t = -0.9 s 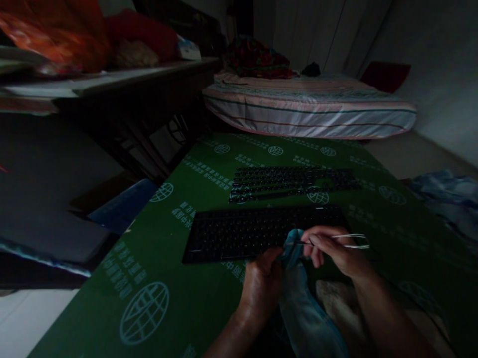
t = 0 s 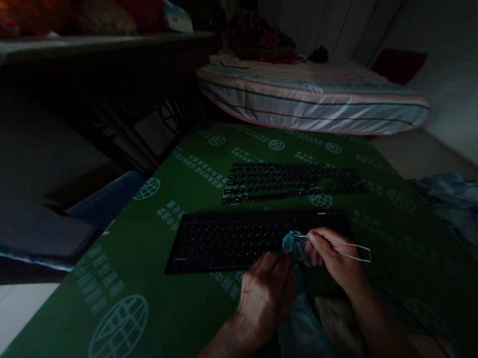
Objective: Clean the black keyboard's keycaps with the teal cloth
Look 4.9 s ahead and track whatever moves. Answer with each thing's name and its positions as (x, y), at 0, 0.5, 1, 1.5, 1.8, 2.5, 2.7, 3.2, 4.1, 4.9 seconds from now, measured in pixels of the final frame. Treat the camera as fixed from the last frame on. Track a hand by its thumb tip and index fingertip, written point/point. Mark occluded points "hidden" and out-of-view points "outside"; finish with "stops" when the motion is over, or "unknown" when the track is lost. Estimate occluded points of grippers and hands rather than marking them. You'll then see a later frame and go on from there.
metal wire keycap puller: (336, 248) (330, 246) (326, 247) (329, 247) (324, 245) (327, 247) (329, 248) (334, 249) (327, 248) (321, 245)
left hand: (287, 271)/(292, 268) (287, 271)/(295, 264) (291, 270)/(297, 255) (290, 269)/(297, 256) (288, 270)/(297, 261) stops
right hand: (310, 235)/(306, 242) (302, 237)/(299, 238) (300, 240)/(296, 240) (302, 238)/(296, 241) (299, 237)/(293, 239) (300, 238)/(295, 242) (301, 238)/(296, 241) (309, 237)/(304, 243) (301, 239)/(295, 244) (301, 240)/(296, 242)

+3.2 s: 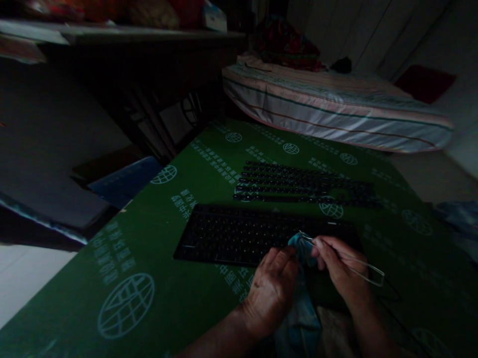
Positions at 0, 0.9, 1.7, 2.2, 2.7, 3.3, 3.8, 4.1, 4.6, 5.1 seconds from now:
metal wire keycap puller: (344, 259) (337, 257) (330, 253) (328, 252) (335, 256) (335, 257) (333, 254) (333, 253) (328, 241) (330, 239)
left hand: (288, 271)/(301, 265) (290, 271)/(303, 272) (290, 271)/(302, 268) (291, 271)/(302, 270) (292, 277)/(305, 279) (290, 280)/(301, 286) (296, 274)/(302, 260) (288, 270)/(298, 266) (286, 270)/(296, 267) (291, 272)/(302, 268)
right hand: (319, 243)/(312, 248) (310, 244)/(302, 248) (310, 244)/(304, 246) (307, 244)/(301, 246) (308, 245)/(302, 249) (309, 245)/(302, 251) (309, 243)/(302, 246) (314, 237)/(304, 240) (307, 228)/(299, 234) (308, 227)/(302, 235)

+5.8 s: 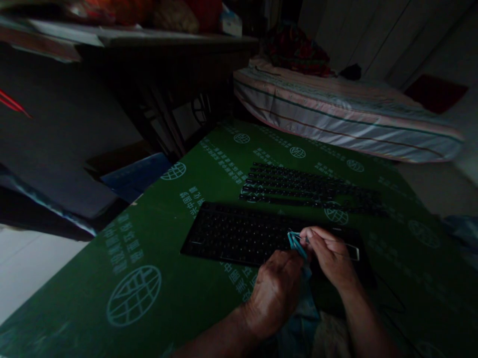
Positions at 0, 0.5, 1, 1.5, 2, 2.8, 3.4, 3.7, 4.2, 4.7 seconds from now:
teal cloth: (307, 298) (308, 298) (307, 301) (301, 298) (301, 298) (298, 298) (292, 296) (289, 295) (288, 293) (287, 292)
metal wire keycap puller: (328, 245) (329, 244) (325, 245) (312, 237) (311, 236) (303, 233) (292, 230) (287, 226) (284, 227) (280, 225)
left hand: (297, 273)/(312, 264) (297, 275)/(313, 265) (297, 273)/(308, 266) (293, 270)/(303, 261) (291, 271)/(300, 262) (287, 268)/(293, 268) (280, 265)/(285, 269) (277, 263)/(282, 268) (275, 265)/(278, 268) (273, 263)/(276, 267)
right hand: (309, 232)/(301, 239) (308, 232)/(300, 239) (306, 234)/(297, 239) (296, 232)/(289, 238) (291, 230)/(284, 237) (282, 231)/(276, 235) (273, 231)/(270, 235) (269, 229)/(266, 233) (264, 230)/(261, 234) (260, 230)/(257, 232)

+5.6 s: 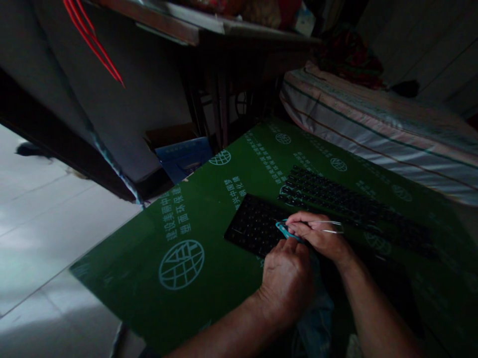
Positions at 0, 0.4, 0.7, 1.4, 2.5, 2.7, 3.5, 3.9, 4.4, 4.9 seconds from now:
teal cloth: (320, 298) (313, 295) (304, 289) (293, 275) (284, 271) (282, 269) (279, 269) (281, 270) (279, 271) (287, 279)
metal wire keycap puller: (312, 225) (308, 224) (303, 222) (294, 218) (278, 214) (273, 212) (272, 210) (274, 211) (269, 209) (286, 217)
left hand: (302, 263)/(307, 262) (293, 270)/(302, 266) (285, 273)/(295, 267) (279, 260)/(284, 266) (271, 248)/(273, 257) (269, 246)/(272, 254) (268, 244)/(271, 254) (268, 245)/(271, 252) (266, 242)/(269, 251) (279, 254)/(282, 265)
right hand: (292, 227)/(286, 229) (287, 226)/(283, 228) (283, 225)/(278, 229) (274, 220)/(269, 225) (259, 214)/(254, 219) (256, 212)/(251, 217) (254, 211)/(249, 216) (254, 211)/(249, 216) (252, 210)/(247, 213) (267, 217)/(262, 221)

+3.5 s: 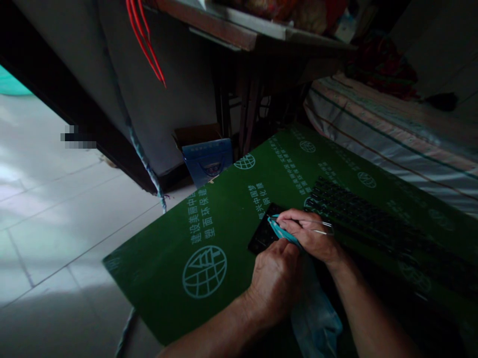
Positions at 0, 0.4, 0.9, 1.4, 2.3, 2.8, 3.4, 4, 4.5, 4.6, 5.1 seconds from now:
teal cloth: (310, 290) (311, 291) (309, 292) (319, 304) (320, 305) (320, 304) (318, 304) (316, 303) stops
metal wire keycap puller: (302, 223) (304, 224) (299, 221) (318, 233) (315, 230) (316, 233) (325, 239) (334, 245) (327, 245) (331, 246) (324, 243)
left hand: (295, 259)/(298, 270) (296, 261)/(299, 269) (293, 257)/(297, 267) (309, 273)/(312, 286) (312, 267)/(306, 267) (307, 270)/(304, 256) (306, 276)/(313, 280) (308, 281)/(305, 272) (306, 274)/(303, 259) stops
right hand: (283, 221)/(276, 225) (283, 221)/(276, 225) (281, 219)/(274, 222) (297, 229)/(289, 233) (299, 224)/(288, 223) (298, 227)/(288, 224) (304, 233)/(294, 228) (310, 237)/(300, 232) (304, 236)/(295, 236) stops

